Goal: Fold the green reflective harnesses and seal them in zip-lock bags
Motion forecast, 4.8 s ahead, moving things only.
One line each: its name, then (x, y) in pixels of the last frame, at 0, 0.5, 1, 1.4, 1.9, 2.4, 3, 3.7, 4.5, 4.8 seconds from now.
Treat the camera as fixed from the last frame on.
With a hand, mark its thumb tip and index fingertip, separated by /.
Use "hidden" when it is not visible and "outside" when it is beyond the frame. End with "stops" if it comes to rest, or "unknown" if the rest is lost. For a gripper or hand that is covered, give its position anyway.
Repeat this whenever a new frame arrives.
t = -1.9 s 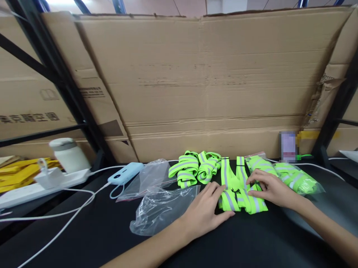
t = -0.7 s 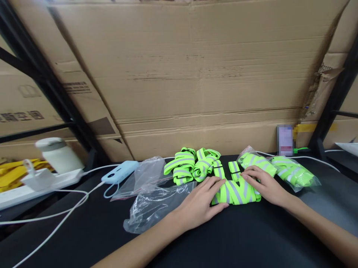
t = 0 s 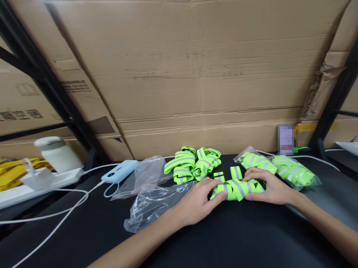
green reflective harness: (236, 188) (238, 198) (236, 198) (238, 200) (241, 190) (236, 192) (242, 175) (258, 173) (250, 204) (250, 210)
clear zip-lock bag: (156, 205) (156, 205) (156, 205) (156, 205) (156, 205) (156, 205) (164, 209) (242, 185) (219, 160) (221, 162)
left hand: (226, 193)/(225, 188) (223, 184)/(219, 195) (223, 186)/(225, 187) (224, 189)/(227, 188) (227, 198)/(232, 196) (231, 202)/(237, 201) (205, 198)/(196, 206) (231, 209)/(234, 206) (217, 181)/(225, 181) (220, 182)/(225, 180)
right hand: (245, 198)/(244, 186) (243, 184)/(241, 183) (241, 187)/(242, 189) (242, 194)/(246, 190) (248, 195)/(245, 189) (234, 201)/(227, 184) (243, 178)/(240, 167) (256, 158)/(250, 160) (241, 186)/(238, 196) (240, 191)/(237, 203)

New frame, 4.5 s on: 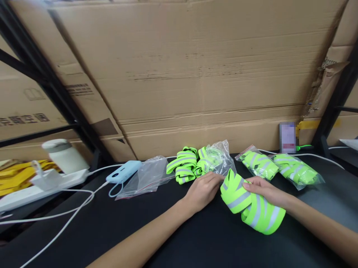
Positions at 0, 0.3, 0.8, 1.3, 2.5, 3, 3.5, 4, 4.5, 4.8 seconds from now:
green reflective harness: (251, 203) (251, 208) (251, 209) (250, 205) (247, 191) (247, 189) (248, 185) (246, 188) (244, 187) (236, 180)
clear zip-lock bag: (219, 159) (221, 161) (223, 162) (223, 156) (225, 155) (229, 157) (235, 153) (234, 159) (237, 160) (232, 164)
left hand: (218, 181)/(226, 180) (221, 182)/(226, 179) (217, 181)/(228, 172) (220, 186)/(235, 175) (219, 181)/(220, 179) (226, 185)/(232, 170) (240, 207)/(237, 173) (242, 202)/(239, 173) (247, 217)/(239, 171) (236, 191)/(229, 167)
right hand: (242, 185)/(239, 195) (241, 190)/(238, 202) (237, 189)/(238, 205) (238, 187)/(236, 199) (241, 173)/(235, 175) (244, 170)/(240, 171) (245, 170)/(245, 170) (244, 170)/(247, 162) (244, 170)/(247, 176) (243, 171)/(241, 174)

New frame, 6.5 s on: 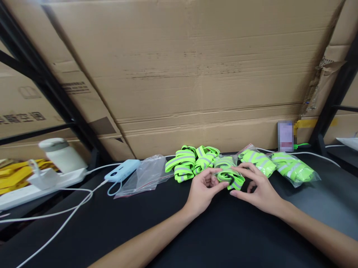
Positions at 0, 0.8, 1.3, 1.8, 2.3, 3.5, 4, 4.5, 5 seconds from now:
green reflective harness: (229, 174) (231, 174) (232, 174) (229, 171) (229, 170) (226, 164) stops
left hand: (229, 184)/(224, 172) (231, 188)/(230, 179) (232, 191)/(231, 183) (228, 188)/(223, 184) (232, 189)/(225, 182) (223, 180)/(220, 176) (219, 179)/(218, 181) (221, 179)/(218, 182) (224, 179)/(217, 184)
right hand: (234, 191)/(230, 168) (240, 187)/(237, 176) (244, 188)/(234, 176) (236, 190)/(239, 185) (232, 187)/(228, 169) (234, 176)/(227, 164) (236, 176)/(229, 171) (235, 180)/(231, 174) (233, 180)/(231, 174)

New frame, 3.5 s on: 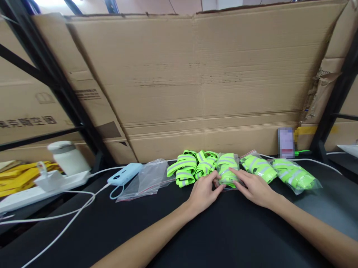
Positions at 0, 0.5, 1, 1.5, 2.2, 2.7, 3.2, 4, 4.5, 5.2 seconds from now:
left hand: (224, 186)/(221, 182) (221, 185)/(219, 186) (222, 185)/(220, 187) (226, 185)/(218, 189) (225, 184)/(226, 184) (223, 184)/(223, 189) (223, 185)/(222, 190) (220, 192)/(224, 195) (213, 191)/(225, 192) (212, 193)/(221, 194)
right hand: (235, 181)/(228, 169) (237, 182)/(230, 176) (236, 186)/(232, 180) (235, 186)/(232, 180) (239, 182)/(237, 180) (236, 188)/(234, 189) (236, 188)/(237, 191) (240, 192)/(235, 190) (240, 186)/(239, 189) (240, 190)/(241, 191)

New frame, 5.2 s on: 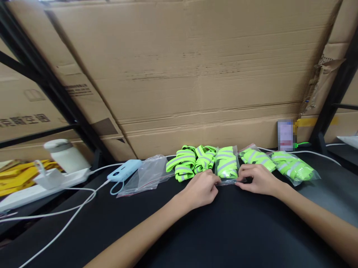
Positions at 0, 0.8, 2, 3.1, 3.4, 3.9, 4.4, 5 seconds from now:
left hand: (211, 187)/(220, 188) (220, 190)/(220, 192) (227, 181)/(224, 177) (226, 179)/(225, 179) (224, 178)/(225, 180) (225, 178)/(223, 183) (225, 179)/(223, 184) (225, 179)/(228, 179)
right hand: (238, 183)/(239, 184) (240, 184)/(239, 183) (239, 173)/(234, 171) (237, 177)/(235, 179) (236, 178)/(232, 180) stops

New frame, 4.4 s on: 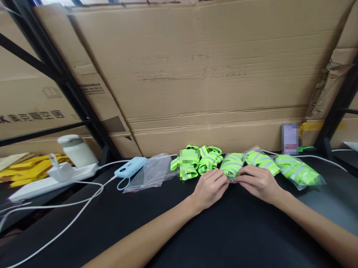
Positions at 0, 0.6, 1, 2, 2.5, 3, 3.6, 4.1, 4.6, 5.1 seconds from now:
left hand: (228, 179)/(226, 184) (228, 179)/(232, 180) stops

